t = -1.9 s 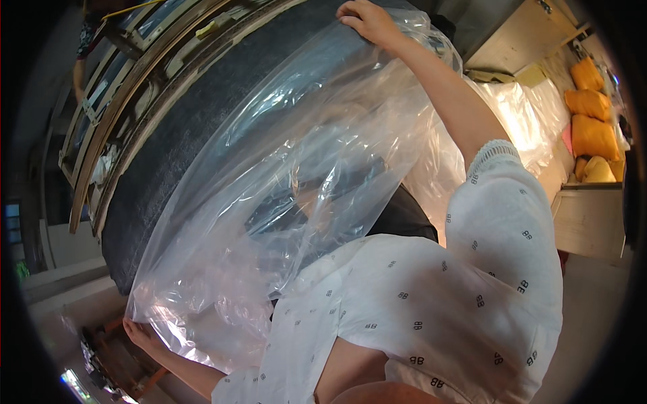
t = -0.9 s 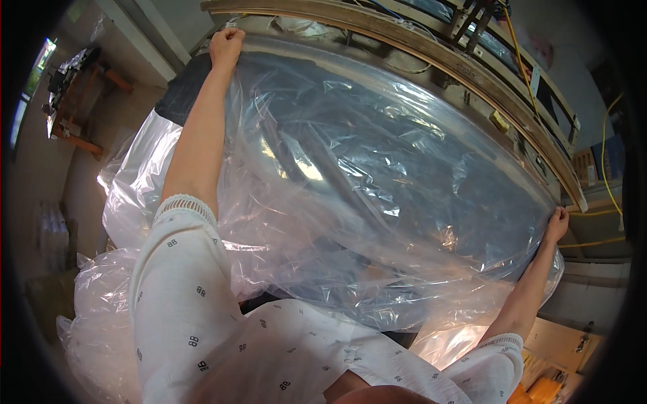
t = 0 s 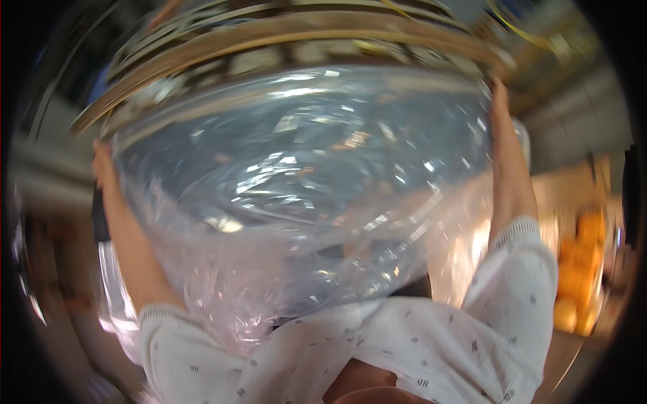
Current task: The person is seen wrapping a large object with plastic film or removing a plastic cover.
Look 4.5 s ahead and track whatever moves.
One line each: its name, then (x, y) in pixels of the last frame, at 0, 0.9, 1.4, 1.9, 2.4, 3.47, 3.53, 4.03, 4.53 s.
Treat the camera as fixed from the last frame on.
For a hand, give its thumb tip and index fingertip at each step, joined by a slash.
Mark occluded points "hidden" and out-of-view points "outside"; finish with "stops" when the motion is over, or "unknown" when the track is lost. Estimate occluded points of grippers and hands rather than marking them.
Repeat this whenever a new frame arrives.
large clear plastic bag: (308, 187) (382, 210) (385, 224) (333, 278) (349, 278) (383, 270) (399, 266) (383, 278) (398, 300)
left hand: (103, 143)/(107, 146) (426, 118)/(417, 97) (278, 146)/(276, 145) (87, 275)/(88, 260) (82, 251)/(81, 231) (113, 235)/(118, 221) (117, 238)/(123, 224) (158, 284)/(164, 269) (186, 287)/(186, 286)
right hand: (496, 76)/(487, 80) (499, 148)/(502, 137) (501, 165)/(503, 162) (484, 276)/(459, 258) (434, 246)/(440, 237) (495, 208)/(488, 202) (510, 203)/(504, 198) (461, 181)/(485, 172) (499, 260)/(503, 248)

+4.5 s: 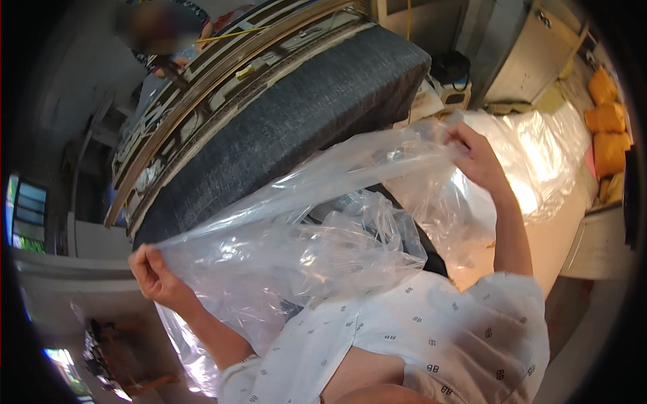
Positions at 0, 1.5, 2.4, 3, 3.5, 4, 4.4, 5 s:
large clear plastic bag: (293, 227) (331, 169) (331, 145) (314, 176) (303, 212) (288, 190) (302, 166) (333, 178)
left hand: (156, 249)/(158, 249) (139, 269)/(141, 272) (138, 250)/(139, 251) (133, 252)/(132, 253) (132, 235)/(131, 239) (134, 231)/(134, 236) (144, 216)/(145, 216) (146, 220)/(145, 221)
right hand: (466, 156)/(459, 141) (393, 44)/(396, 29) (409, 6)/outside (387, 37)/(391, 34) (396, 187)/(387, 190) (368, 176)/(361, 182) (377, 198)/(376, 168) unknown

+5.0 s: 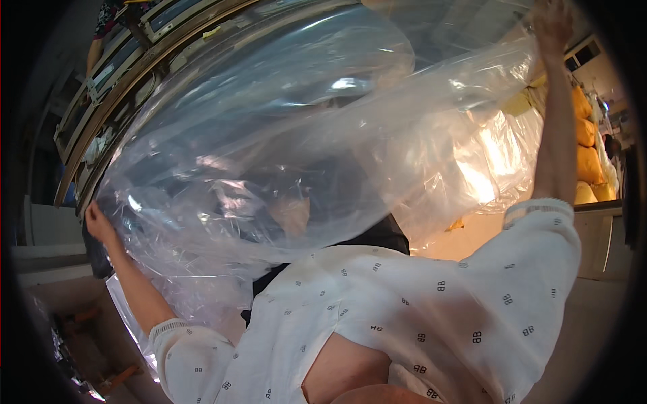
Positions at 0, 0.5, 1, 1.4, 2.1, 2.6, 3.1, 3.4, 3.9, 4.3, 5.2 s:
large clear plastic bag: (298, 151) (278, 162) (280, 161) (279, 174) (239, 167) (244, 148) (250, 134) (256, 133) (259, 153) (292, 151) (247, 186)
long wooden sealing press bar: (142, 66) (142, 66) (142, 66) (142, 66) (142, 66) (142, 66) (184, 60) (183, 55) (142, 62) stops
left hand: (93, 202)/(93, 203) (91, 244)/(88, 247) (89, 244)/(86, 246) (85, 296)/(84, 293) (81, 216)/(82, 216) (86, 200)/(86, 201) (97, 207)/(94, 208) (89, 212)/(85, 214) (61, 260)/(59, 258) (289, 43)/(280, 33) (77, 261)/(78, 261)
right hand: (537, 9)/(545, 3) (367, 36)/(375, 16) (358, 36)/(360, 37) (347, 34)/(349, 33) (356, 2)/(357, 2) outside outside outside (389, 18)/(383, 27) (373, 21)/(369, 25) (386, 54)/(386, 50)

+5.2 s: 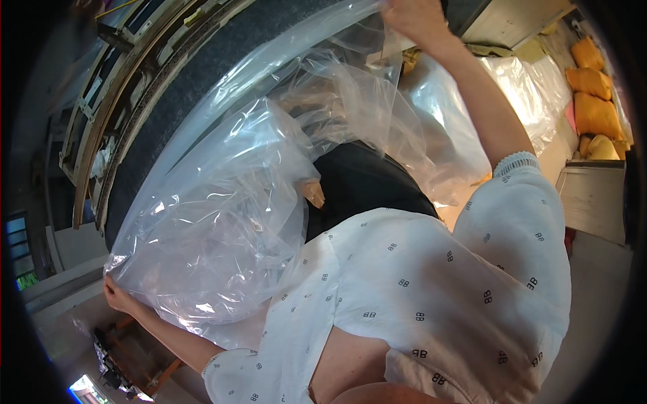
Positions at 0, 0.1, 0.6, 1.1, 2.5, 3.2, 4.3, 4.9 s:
large clear plastic bag: (258, 167) (257, 156) (269, 135) (261, 155) (269, 138) (286, 130) (266, 135) (284, 162)
left hand: (107, 276)/(108, 276) (110, 254)/(114, 255) (121, 240)/(123, 240) (114, 209)/(114, 213) (117, 228)/(117, 226) (119, 248)/(118, 245) (122, 273)/(121, 270) (181, 316)/(181, 313)
right hand: (383, 0)/outside outside (403, 1)/outside outside outside outside outside outside

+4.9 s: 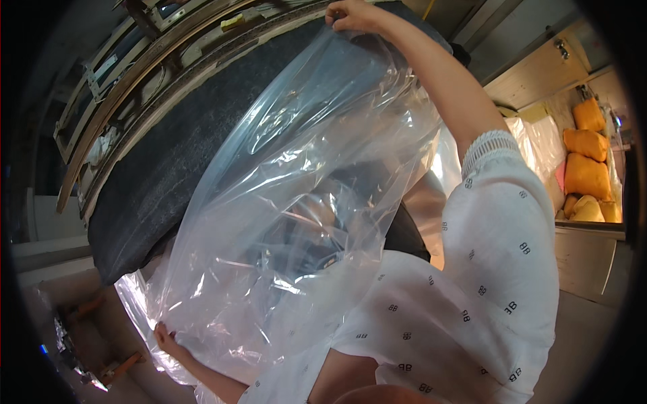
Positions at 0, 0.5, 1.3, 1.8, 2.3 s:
large clear plastic bag: (293, 202) (247, 181) (254, 158) (256, 153) (247, 206)
long wooden sealing press bar: (152, 56) (152, 56) (174, 67) (181, 50) (181, 50)
left hand: (156, 326)/(156, 323) (86, 243)/(86, 243) (89, 204)/(92, 209) (96, 214)/(102, 211) (114, 310)/(114, 309)
right hand: (332, 27)/(334, 22) outside outside outside (426, 63)/(417, 47)

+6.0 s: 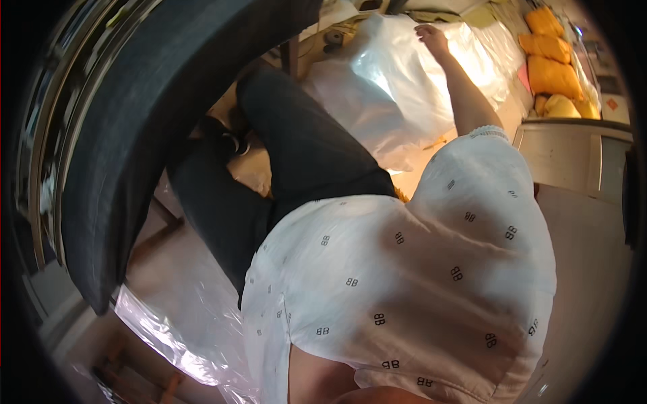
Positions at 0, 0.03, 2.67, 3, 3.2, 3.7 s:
large clear plastic bag: hidden hidden outside (243, 119) (222, 138) (165, 178)
left hand: (227, 345)/(218, 342) (222, 347)/(213, 344) (148, 152)/(150, 136) unknown

